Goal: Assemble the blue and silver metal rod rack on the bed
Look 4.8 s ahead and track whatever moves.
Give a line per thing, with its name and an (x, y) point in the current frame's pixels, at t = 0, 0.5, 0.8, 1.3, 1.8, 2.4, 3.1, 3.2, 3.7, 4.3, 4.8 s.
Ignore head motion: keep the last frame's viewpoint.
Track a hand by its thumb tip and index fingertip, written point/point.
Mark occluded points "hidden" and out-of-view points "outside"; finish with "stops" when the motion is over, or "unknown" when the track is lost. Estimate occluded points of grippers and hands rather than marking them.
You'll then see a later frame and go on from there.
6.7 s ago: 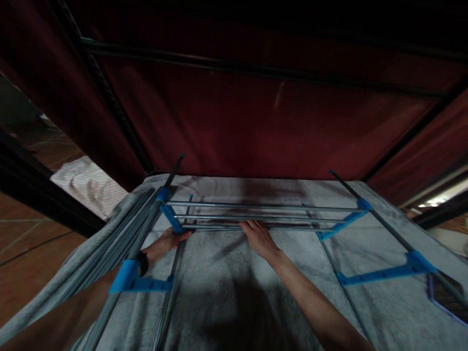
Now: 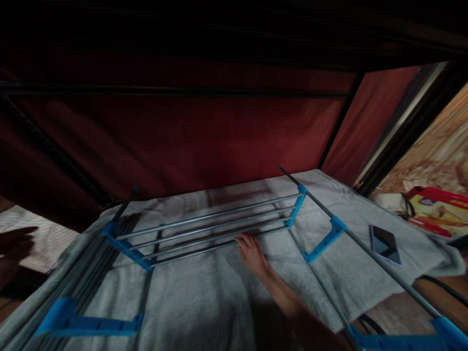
blue and silver rod rack: (219, 230) (219, 230) (217, 229) (213, 232) (211, 234) (211, 234) (211, 235) (211, 234) (218, 235) (222, 234) (226, 228)
right hand: (242, 249)/(233, 241) (289, 241)/(293, 229) unknown

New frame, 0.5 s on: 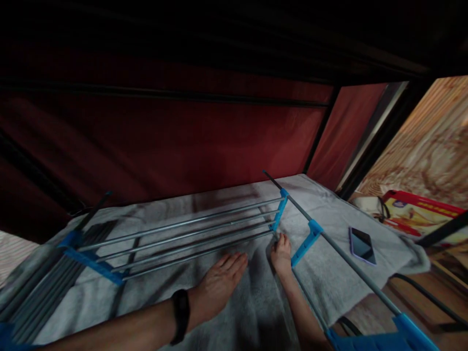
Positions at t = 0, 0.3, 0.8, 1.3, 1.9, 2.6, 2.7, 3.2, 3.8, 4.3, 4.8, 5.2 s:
blue and silver rod rack: (201, 236) (199, 235) (195, 239) (193, 241) (193, 241) (193, 243) (194, 242) (205, 240) (208, 239) (213, 232) (210, 235) (205, 236)
left hand: (228, 282)/(250, 265) (238, 249)/(246, 235) (233, 247)/(245, 236) (233, 248)/(243, 239) (231, 249)/(243, 240) (231, 250)/(243, 241) (231, 250)/(242, 241) (218, 263)/(227, 252) (112, 280)/(112, 271) (111, 282)/(113, 271) (112, 284)/(114, 275) (114, 282)/(111, 280)

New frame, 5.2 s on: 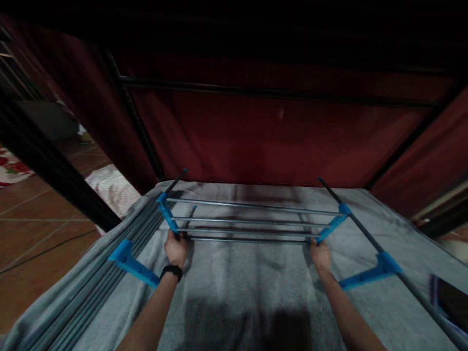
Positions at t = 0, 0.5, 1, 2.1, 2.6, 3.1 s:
left hand: (182, 236)/(181, 234) (177, 232)/(173, 223) (158, 208)/(179, 211) (161, 211)/(177, 215) unknown
right hand: (314, 240)/(313, 243) (327, 234)/(326, 225) (338, 220)/(330, 220) (337, 220)/(329, 220) unknown

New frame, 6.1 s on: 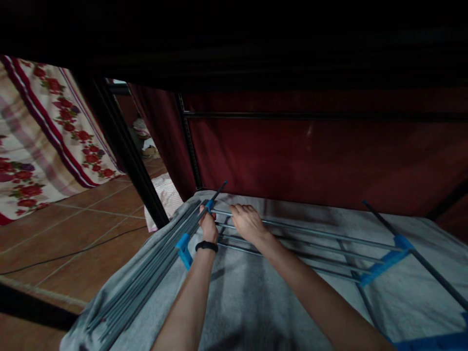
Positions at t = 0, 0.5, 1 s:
right hand: (235, 216)/(230, 210) (219, 214)/(211, 201) (220, 214)/(213, 201)

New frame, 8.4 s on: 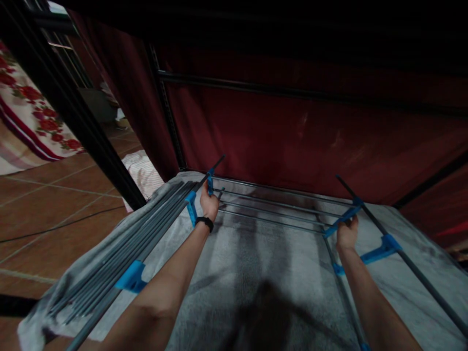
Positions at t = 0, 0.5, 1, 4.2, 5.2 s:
silver metal rod: hidden hidden hidden (190, 175) (254, 256)
left hand: (214, 196)/(207, 179) (217, 205)/(213, 194) (224, 232)/(221, 218) (210, 173)/(210, 176) (249, 259)/(255, 257)

